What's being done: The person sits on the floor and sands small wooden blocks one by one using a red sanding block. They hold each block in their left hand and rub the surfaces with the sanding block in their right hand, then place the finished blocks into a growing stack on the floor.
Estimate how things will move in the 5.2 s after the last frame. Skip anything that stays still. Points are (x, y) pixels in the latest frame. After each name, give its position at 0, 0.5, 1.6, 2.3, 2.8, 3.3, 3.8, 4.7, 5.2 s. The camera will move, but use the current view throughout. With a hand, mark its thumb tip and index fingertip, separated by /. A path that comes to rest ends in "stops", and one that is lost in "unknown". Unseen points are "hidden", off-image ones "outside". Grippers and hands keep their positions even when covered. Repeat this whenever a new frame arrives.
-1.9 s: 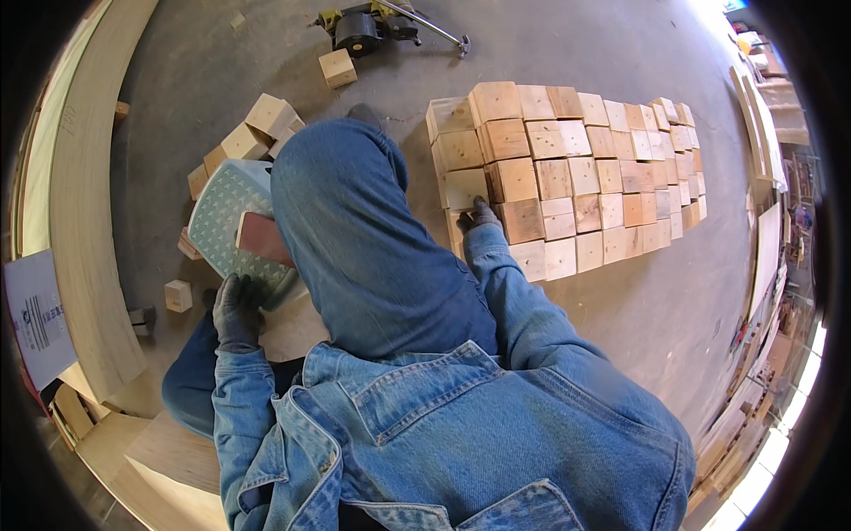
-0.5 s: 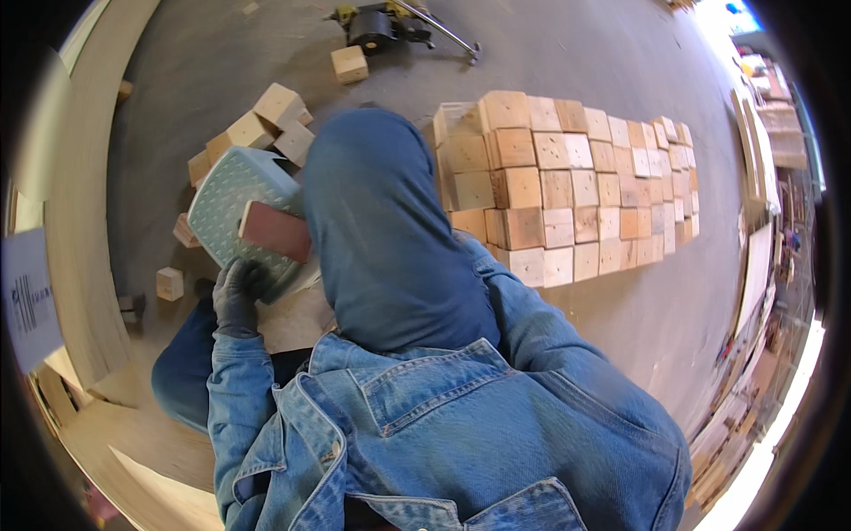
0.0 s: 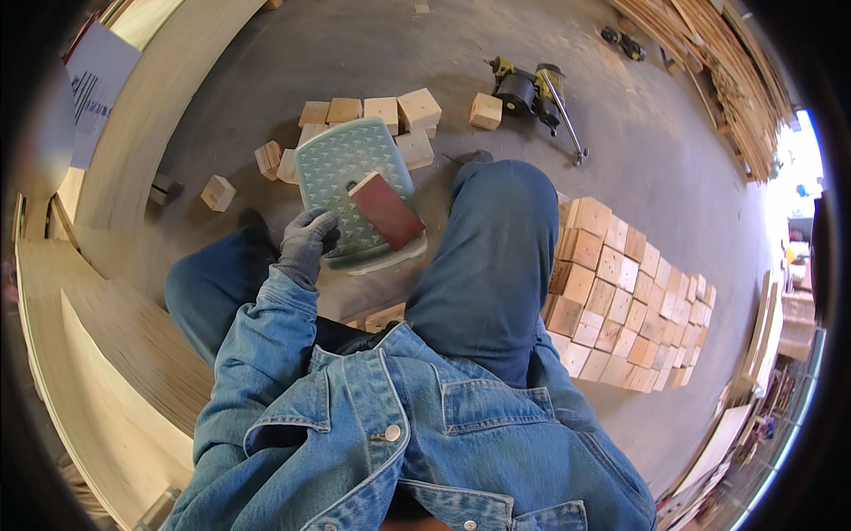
layered wooden block: (269, 159) (269, 159) (269, 159) (269, 159) (269, 159) (269, 159) (269, 159) (270, 164) (247, 179)
left hand: (331, 214)/(333, 210) (325, 203)/(326, 196) (346, 204)/(343, 190) (282, 200)/(285, 181) (197, 148)/(200, 131) (262, 185)/(248, 148) (302, 186)/(284, 155) (278, 161)/(254, 159) (248, 173)/(223, 171)
right hand: (520, 304)/(517, 308) (548, 291)/(549, 293) (495, 144)/(503, 116) (465, 152)/(476, 125) (459, 150)/(464, 129) (463, 162)/(471, 129) (463, 171)/(474, 128) (477, 177)/(489, 137) (474, 168)/(485, 130)

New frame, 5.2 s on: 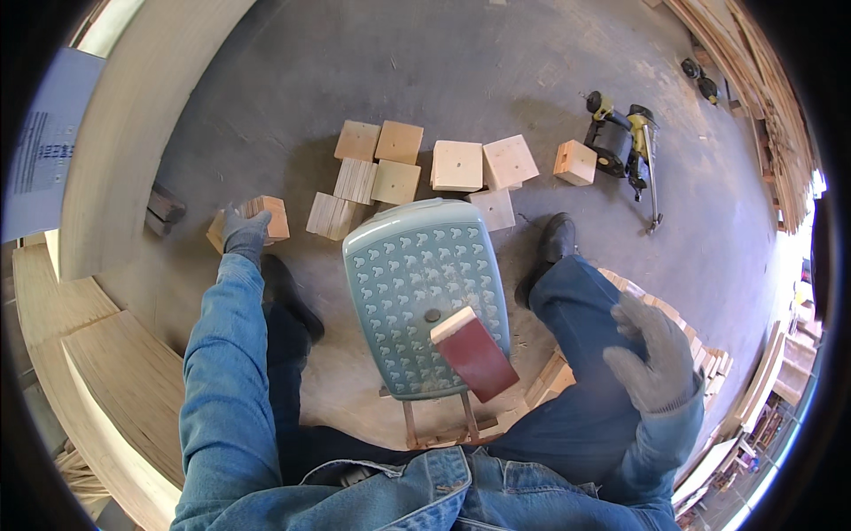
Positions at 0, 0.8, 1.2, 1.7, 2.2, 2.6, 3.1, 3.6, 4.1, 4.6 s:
red sanding block: (473, 354) (473, 354) (473, 354) (471, 349) (457, 338) (526, 309) (450, 373) (448, 294) (454, 328) (458, 388)
layered wooden block: (266, 219) (367, 307) (386, 322) (404, 329) (400, 307) (448, 332) (440, 326) (447, 323) (448, 334) (459, 307)
left hand: (266, 212)/(233, 202) (348, 307)/(303, 274) (383, 318)/(328, 274) (414, 350)/(356, 271) (404, 330)/(370, 263) (454, 353)/(413, 288) (457, 357)/(429, 285) (456, 331)/(426, 283) (464, 336)/(435, 289) (462, 329)/(437, 282)
right hand: (607, 359)/(630, 298) (586, 329)/(596, 298) (525, 342)/(529, 300) (469, 365)/(485, 297) (462, 365)/(491, 297) (500, 331)/(556, 273) (449, 398)/(457, 348) (444, 313)/(453, 258) (449, 347)/(457, 300) (459, 406)/(461, 374)

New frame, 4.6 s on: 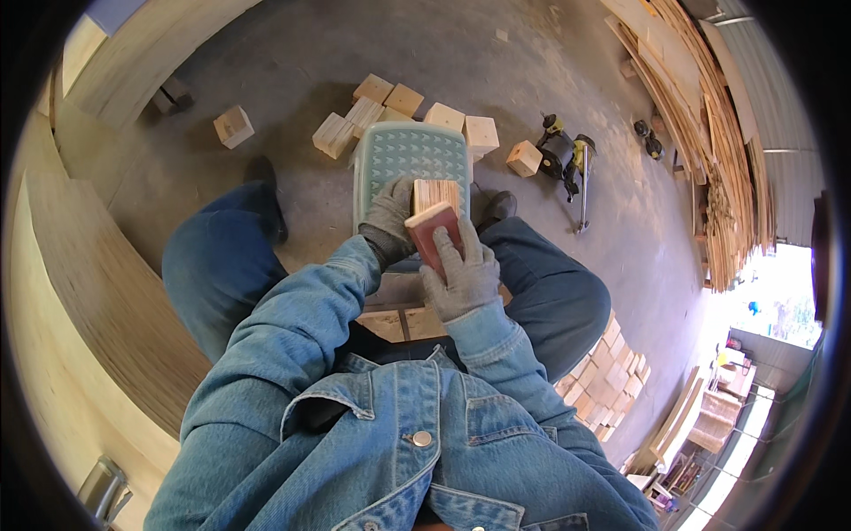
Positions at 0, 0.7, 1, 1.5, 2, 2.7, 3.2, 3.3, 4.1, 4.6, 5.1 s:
red sanding block: (437, 238) (440, 236) (461, 152) (462, 218) (477, 230) (464, 216) (457, 155) (456, 165) (476, 172) (472, 209) (484, 222)
right hand: (428, 272)/(439, 231) (433, 273)/(445, 230) (449, 170)/(467, 140) (447, 251)/(467, 210) (460, 259)/(483, 222) (449, 247)/(469, 206) (445, 184)/(460, 146) (442, 190)/(457, 151) (464, 176)/(487, 152) (462, 215)/(480, 192) (476, 230)/(493, 203)

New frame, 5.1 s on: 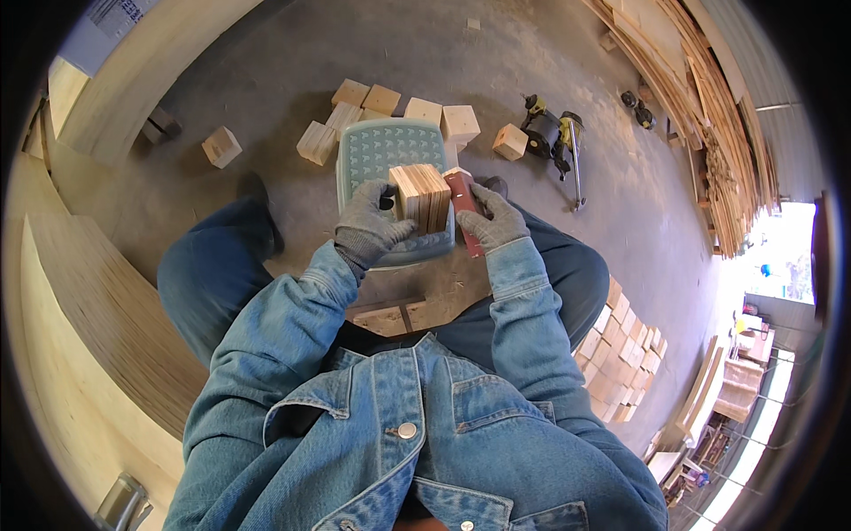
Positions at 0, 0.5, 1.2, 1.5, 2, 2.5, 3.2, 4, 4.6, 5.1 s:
red sanding block: (464, 207) (463, 217) (444, 209) (445, 209) (443, 208) (441, 208) (438, 215) (432, 219) (432, 219) (412, 169)
left hand: (411, 229)/(390, 187) (416, 231)/(397, 168) (394, 224)/(378, 176) (387, 220)/(380, 196) (393, 214)/(382, 202) (395, 213)/(386, 199) (420, 220)/(403, 169) stops
right hand: (457, 216)/(472, 188) (456, 232)/(472, 200) (436, 240)/(456, 199) (436, 241)/(456, 199) (434, 239)/(455, 197) (434, 239)/(453, 197) (433, 250)/(444, 208) (429, 254)/(435, 213) (428, 252)/(436, 209) (404, 201)/(415, 159)

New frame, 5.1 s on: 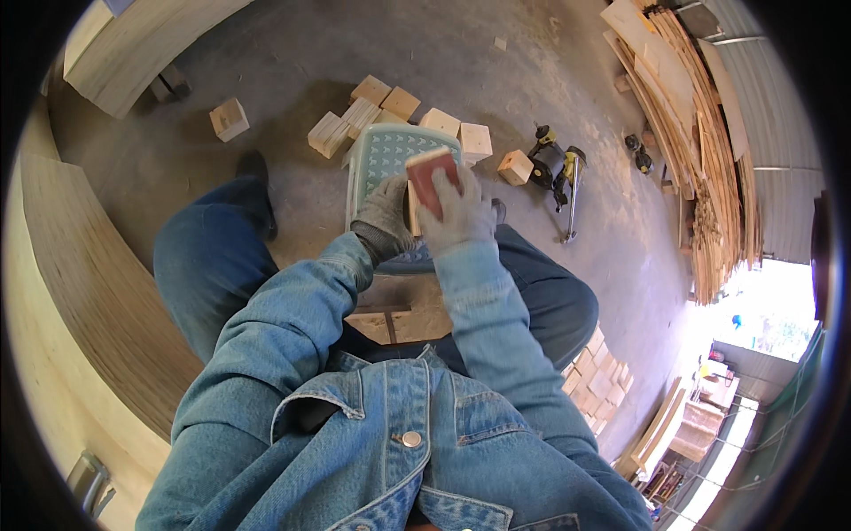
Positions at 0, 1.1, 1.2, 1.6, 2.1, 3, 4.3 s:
red sanding block: (435, 183) (433, 226) (438, 192) (450, 227) (467, 182) (461, 212) (464, 208)
left hand: (428, 228)/(417, 178) (427, 223)/(420, 187) (426, 228)/(417, 183) (428, 231)/(416, 181) (427, 234)/(419, 180) (414, 242)/(395, 205) (408, 216)/(404, 186)
right hand: (421, 214)/(439, 174) (424, 261)/(434, 219) (428, 224)/(440, 183) (437, 259)/(455, 217) (456, 207)/(475, 172) (450, 222)/(470, 195) (454, 218)/(475, 189)

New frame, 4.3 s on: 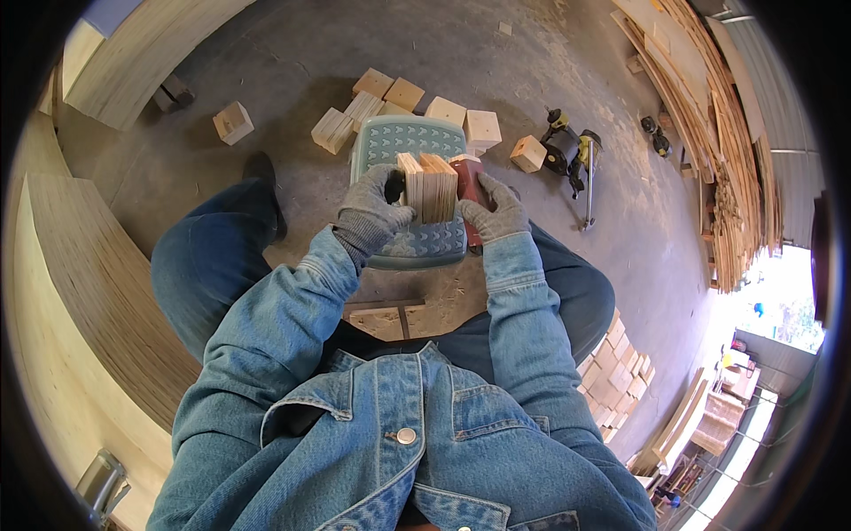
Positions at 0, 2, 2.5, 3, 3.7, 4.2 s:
left hand: (410, 209)/(405, 179) (412, 203)/(403, 168) (413, 199)/(390, 166) (416, 207)/(388, 159) (407, 205)/(399, 149) (416, 207)/(400, 142)
right hand: (459, 209)/(480, 178) (455, 207)/(475, 183) (453, 210)/(474, 184) (454, 212)/(474, 185) (451, 220)/(469, 191) (461, 216)/(484, 184)

